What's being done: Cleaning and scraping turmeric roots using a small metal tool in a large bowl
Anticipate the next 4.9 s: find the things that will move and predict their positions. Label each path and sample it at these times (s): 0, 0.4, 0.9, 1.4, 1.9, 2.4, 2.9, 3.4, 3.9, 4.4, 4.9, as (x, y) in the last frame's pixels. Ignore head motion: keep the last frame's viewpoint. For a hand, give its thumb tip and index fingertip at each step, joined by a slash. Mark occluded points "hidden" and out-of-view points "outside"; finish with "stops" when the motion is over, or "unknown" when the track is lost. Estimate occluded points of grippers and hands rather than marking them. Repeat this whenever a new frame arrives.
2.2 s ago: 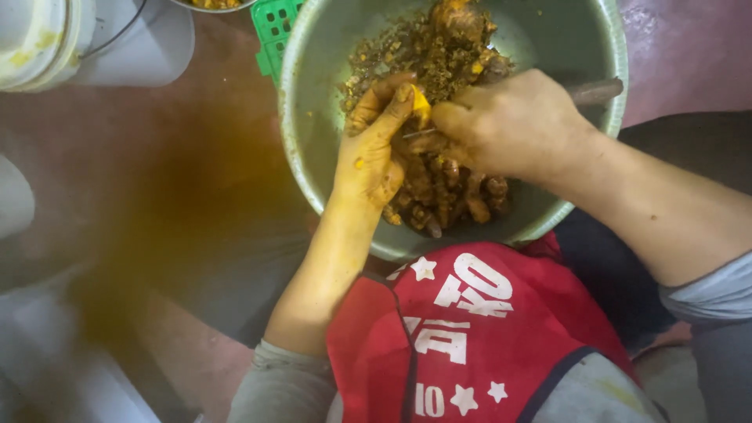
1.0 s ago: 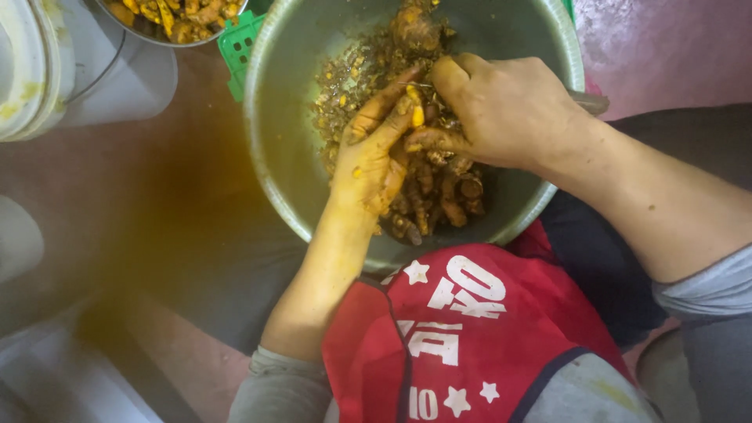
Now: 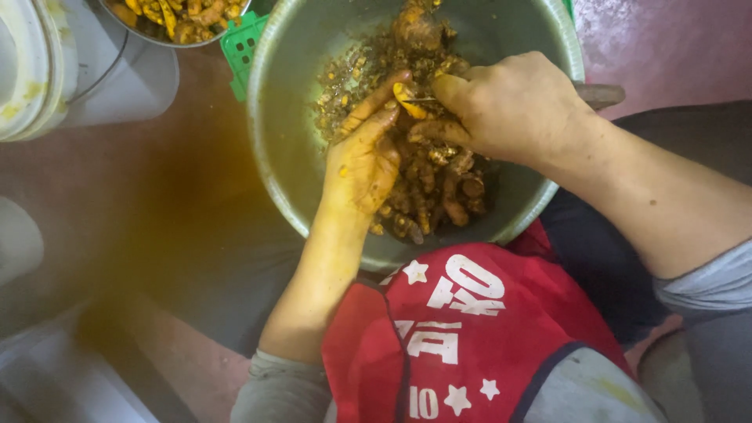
small knife with wooden handle: (428, 101) (426, 94) (423, 81) (420, 90) (423, 96) (431, 118) (417, 140) (418, 130) (414, 137) (428, 86) (430, 97)
small peeled turmeric root: (408, 101) (403, 93) (419, 109) (417, 118) (418, 120) (408, 106) (404, 106) (404, 104) (406, 108) (418, 109) (419, 110)
left hand: (398, 110)/(403, 77) (402, 107)/(408, 77) (412, 117)/(409, 90) (408, 120)/(410, 98) (409, 120)/(413, 92) (404, 118)/(408, 85) (395, 112)/(400, 80) (398, 109)/(399, 83) (401, 112)/(401, 88) (410, 117)/(408, 84) (409, 119)/(411, 85)
right hand: (429, 135)/(463, 94) (421, 132)/(446, 85) (417, 146)/(454, 83) (417, 154)/(453, 94) (419, 155)/(454, 95) (421, 152)/(449, 108) (420, 153)/(455, 131) (437, 145)/(446, 117) (439, 150)/(443, 124) (425, 142)/(458, 87) (420, 149)/(459, 91)

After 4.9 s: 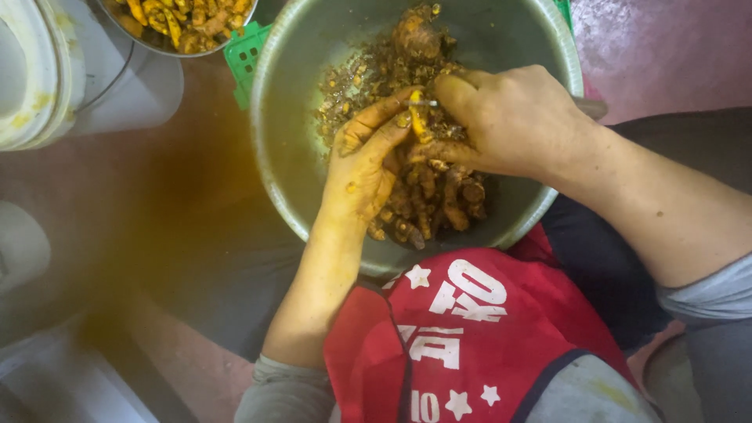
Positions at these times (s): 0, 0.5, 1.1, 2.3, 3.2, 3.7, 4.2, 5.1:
small knife with wooden handle: (429, 103) (430, 113) (417, 118) (429, 89) (425, 137) (423, 107) (439, 88) (411, 117)
right hand: (420, 155)/(458, 97) (429, 155)/(464, 112) (423, 159)/(435, 105) (419, 152)/(465, 90) (434, 146)/(450, 130) (425, 142)/(448, 99) (430, 138)/(467, 93) (431, 110)/(398, 76)

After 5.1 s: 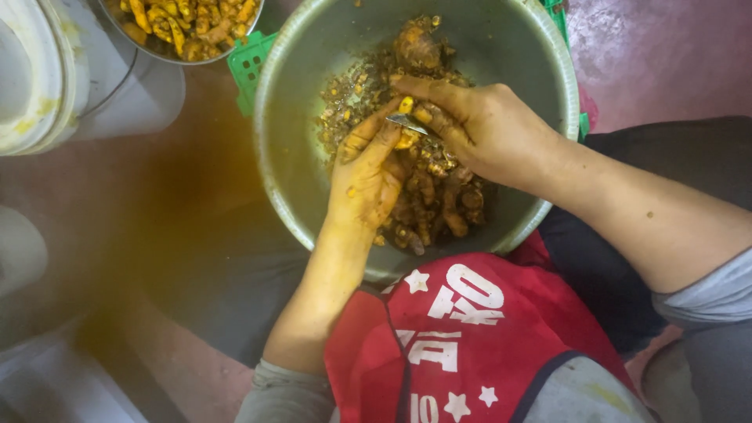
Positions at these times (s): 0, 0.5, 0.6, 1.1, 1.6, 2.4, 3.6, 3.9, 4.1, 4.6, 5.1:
small knife with wooden handle: (410, 123) (443, 42) (439, 41) (439, 87) (438, 121) (443, 125) (442, 112) (470, 63) (449, 51) (449, 62) (415, 59)
small peeled turmeric root: (407, 121) (410, 141) (412, 132) (407, 140) hidden hidden hidden hidden hidden (426, 102) (426, 93)
left hand: (397, 129)/(396, 101) (408, 136)/(413, 118) (407, 130)/(407, 108) (404, 127)/(398, 107) (405, 188)/(402, 180) (391, 162)/(371, 110) (386, 126)/(395, 113) (401, 96)/(407, 70) (407, 100)/(412, 79) (417, 108)/(422, 86) (411, 94)/(408, 71)
right hand: (429, 117)/(397, 84) (457, 42)/(436, 30) (461, 35)/(450, 41) (422, 86)/(406, 68) (452, 99)/(467, 87) (445, 102)/(459, 76) (475, 129)/(466, 108) (507, 96)/(503, 66) (473, 100)/(500, 94) (446, 143)/(493, 103) (415, 109)/(449, 76)

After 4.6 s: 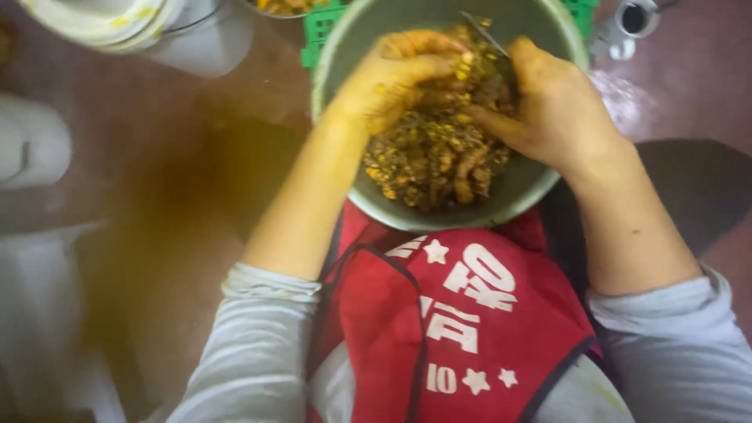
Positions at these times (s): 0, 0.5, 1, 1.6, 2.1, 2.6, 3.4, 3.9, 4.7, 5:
small knife with wooden handle: (490, 38) (463, 36) (467, 36) (458, 64) (464, 56) (474, 33) (470, 32) (461, 57) (443, 48) (459, 30)
small peeled turmeric root: (464, 66) (465, 63) (466, 61) (463, 62) (456, 68) (463, 58) (465, 60) (462, 54) (452, 39) (454, 38)
left hand: (456, 68)/(464, 53) (452, 65)/(455, 47) (461, 60)/(462, 50) (450, 74)/(460, 51) (453, 67)/(453, 58) (454, 57)/(460, 44) (453, 58)/(456, 46) (453, 64)/(458, 45) (444, 47)/(449, 28) (447, 48)/(453, 20)
right hand: (472, 110)/(518, 80) (453, 77)/(487, 57) (455, 78)/(500, 65) (460, 88)/(499, 84) (464, 83)/(495, 76) (458, 81)/(494, 62) (460, 76)/(499, 65) (458, 75)/(495, 78) (456, 71)/(465, 8) (472, 52)/(474, 4)

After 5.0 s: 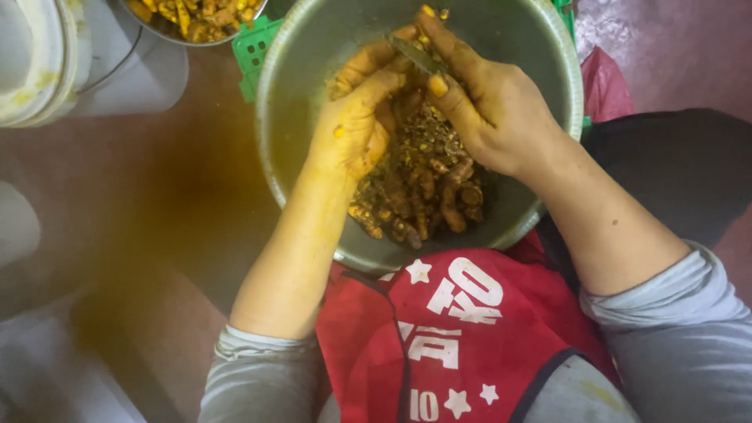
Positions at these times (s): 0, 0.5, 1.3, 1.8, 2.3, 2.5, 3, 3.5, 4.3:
small knife with wooden handle: (416, 56) (402, 74) (396, 64) (418, 27) (413, 43) (436, 27) (393, 70) (406, 38) (388, 74)
left hand: (405, 71)/(406, 35) (407, 73)/(406, 39) (408, 72)/(406, 33) (418, 78)/(416, 54) (414, 74)/(408, 59) (406, 66)/(397, 32) (396, 78)/(398, 35) (397, 67)/(395, 43) (399, 77)/(398, 37)
right hand: (437, 83)/(429, 18) (423, 98)/(419, 24) (420, 95)/(420, 19) (433, 53)/(425, 14) (424, 72)/(418, 31) (448, 48)/(419, 29) (416, 99)/(414, 28) (423, 68)/(411, 24) (410, 101)/(413, 26)

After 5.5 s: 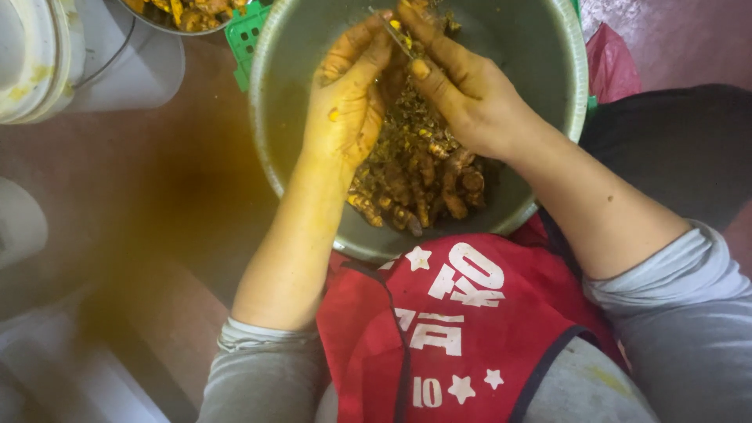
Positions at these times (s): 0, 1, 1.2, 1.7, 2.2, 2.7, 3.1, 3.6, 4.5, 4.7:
small knife with wooden handle: (396, 38) (387, 39) (381, 60) (430, 13) (383, 61) (401, 37) (388, 59) (399, 38) (427, 19) (419, 55)
small peeled turmeric root: (399, 35) (400, 43) (394, 57) (412, 55) (395, 59) (408, 44) (400, 54) (406, 45) (412, 72) (331, 11)
left hand: (386, 42)/(386, 17) (390, 61)/(386, 41) (389, 69)/(385, 35) (402, 59)/(403, 33) (388, 74)/(388, 30) (386, 51)/(394, 36) (394, 60)/(401, 47) (404, 72)/(410, 52) (407, 73)/(414, 56) (322, 19)/outside
right hand: (417, 70)/(408, 14) (410, 70)/(401, 13) (404, 83)/(404, 12) (437, 33)/(410, 14) (405, 87)/(407, 12) (418, 65)/(422, 8) (410, 85)/(412, 14) (416, 70)/(409, 15) (439, 43)/(429, 5) (438, 78)/(441, 28)

